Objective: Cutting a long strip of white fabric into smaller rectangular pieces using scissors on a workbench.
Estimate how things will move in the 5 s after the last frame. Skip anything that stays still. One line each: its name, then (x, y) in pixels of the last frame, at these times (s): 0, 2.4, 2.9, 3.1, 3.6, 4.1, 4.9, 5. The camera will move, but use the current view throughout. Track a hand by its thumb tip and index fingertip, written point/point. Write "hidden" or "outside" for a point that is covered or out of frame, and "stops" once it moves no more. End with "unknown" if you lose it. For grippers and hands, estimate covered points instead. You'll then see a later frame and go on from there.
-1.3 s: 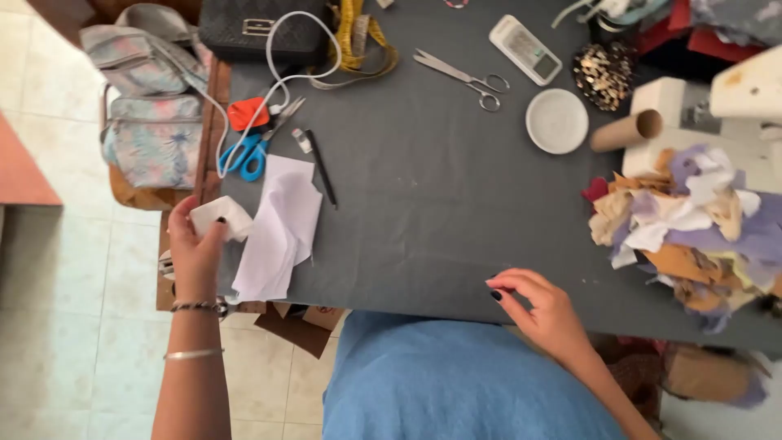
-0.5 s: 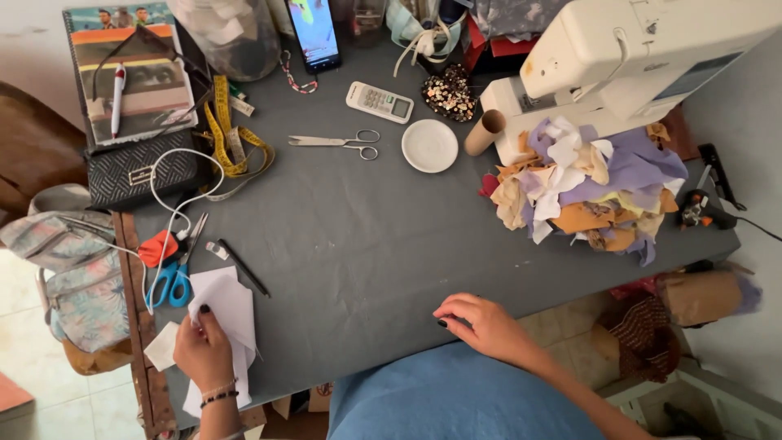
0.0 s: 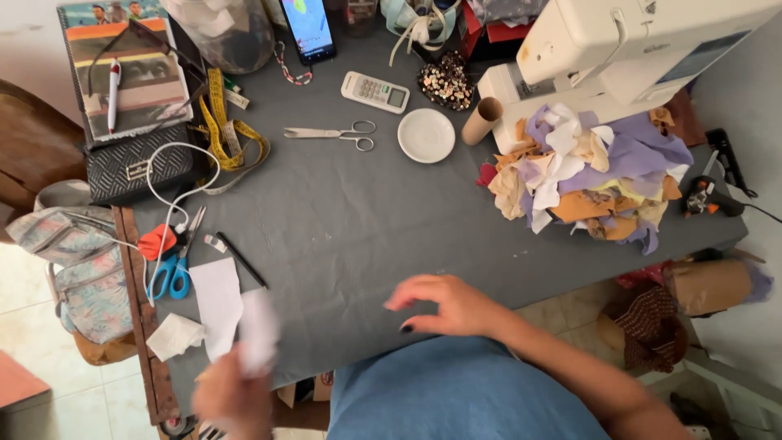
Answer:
long white fabric strip: (235, 315) (307, 304) (360, 310) (354, 311) (402, 287) (418, 287) (430, 283) (429, 285)
right hand: (402, 327)/(391, 309) (509, 238)/(505, 231) (529, 268)/(526, 262) (524, 261)/(522, 255) (507, 266)/(502, 260) (511, 266)/(506, 266) (509, 270)/(509, 260) (513, 266)/(513, 267)

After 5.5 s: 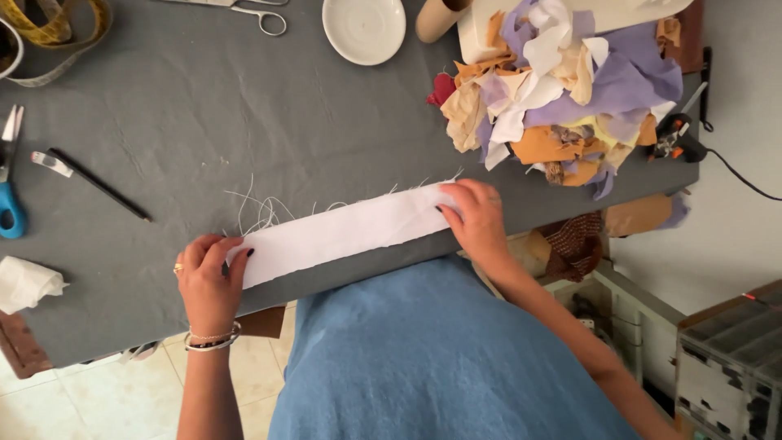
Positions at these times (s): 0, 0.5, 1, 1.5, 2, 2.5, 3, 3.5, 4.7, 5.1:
long white fabric strip: (342, 232) (337, 240) (337, 239) (339, 235) (335, 234) (333, 234) (324, 232) (334, 227) (376, 232) (355, 235)
left hand: (246, 249)/(238, 243) (236, 252)/(235, 256) (234, 248)/(229, 253) (233, 245)/(225, 249) (356, 280)/(347, 245) (371, 257)/(366, 243) (391, 217)/(397, 196) (412, 223)/(414, 194) (399, 235)/(401, 213) (276, 262)/(268, 243)
right hand: (440, 204)/(441, 188) (432, 210)/(435, 206) (432, 201)/(436, 190) (434, 193)/(439, 187) (414, 251)/(416, 232) (408, 263)/(417, 193) (437, 183)/(429, 185) (453, 196)/(447, 175) (462, 215)/(462, 216) (455, 211)/(459, 207)

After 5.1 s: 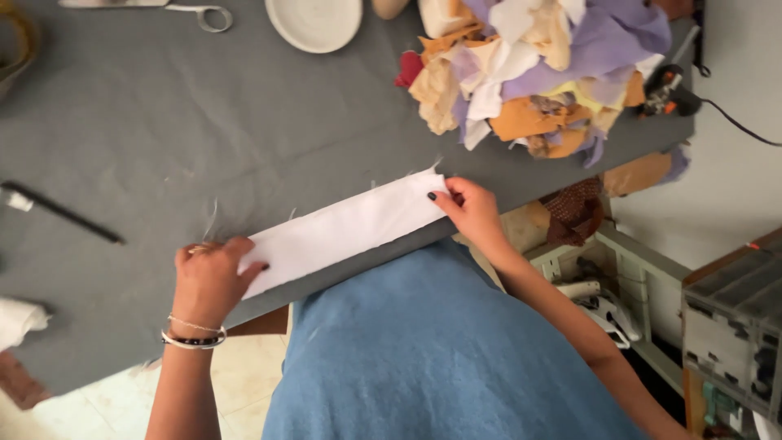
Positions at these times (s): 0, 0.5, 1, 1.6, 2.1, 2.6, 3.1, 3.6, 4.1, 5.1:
long white fabric strip: (336, 232) (322, 234) (317, 226) (244, 251) (285, 225) (291, 227) (234, 284) (198, 267) (188, 282) (207, 271)
silver metal scissors: (161, 4) (161, 4) (161, 4) (161, 4) (161, 4) (161, 4) (161, 4) (161, 4) outside (368, 182)
left hand: (258, 268)/(247, 250) (227, 266)/(193, 257) (217, 272)/(203, 275) (128, 303)/(115, 307) (345, 218)/(329, 207) (345, 204)/(334, 198) (101, 366)/(100, 352) (120, 350)/(95, 340) (242, 239)/(206, 218) (292, 209)/(275, 188)
right hand: (437, 196)/(442, 191) (429, 191)/(441, 178) (428, 190)/(434, 174) (360, 201)/(360, 190) (358, 203)/(352, 194) (357, 202)/(351, 192) (358, 205)/(355, 198) (280, 161)/(266, 141) (205, 14)/(194, 7) (371, 227)/(375, 218)

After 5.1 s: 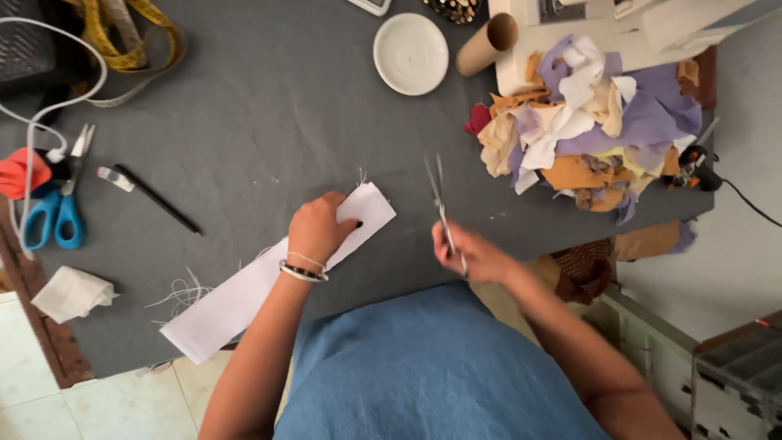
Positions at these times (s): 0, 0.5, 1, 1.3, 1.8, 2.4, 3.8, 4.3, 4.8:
long white fabric strip: (271, 274) (307, 269) (297, 285) (285, 285) stops
silver metal scissors: (441, 210) (421, 269) (445, 226) (435, 209) (400, 251) (389, 228) (442, 188) stops
left hand: (356, 228)/(343, 206) (366, 234)/(364, 222) (379, 236)/(373, 237) (384, 232)/(383, 220) (378, 264)/(375, 253) (373, 245)/(369, 232) (376, 241)/(375, 234) stops
right hand: (434, 251)/(438, 244) (420, 315)/(425, 291) (418, 264)/(423, 237) (405, 230)/(417, 222) (380, 269)/(385, 259) (386, 258)/(385, 242) (386, 237)/(379, 232) (382, 236)/(379, 234) (400, 217)/(396, 215)

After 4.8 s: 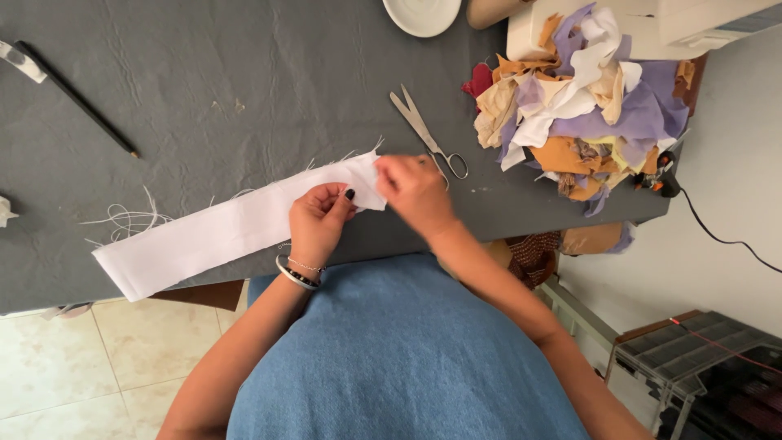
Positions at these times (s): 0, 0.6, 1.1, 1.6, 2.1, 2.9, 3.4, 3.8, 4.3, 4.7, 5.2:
right hand: (381, 170)/(377, 167) (364, 191)/(359, 187) (363, 185)/(362, 184) (356, 207)/(356, 184) (372, 190)/(367, 182) (366, 185)/(364, 180) (371, 187)/(363, 186) (368, 185)/(364, 183) (365, 191)/(360, 184) stops

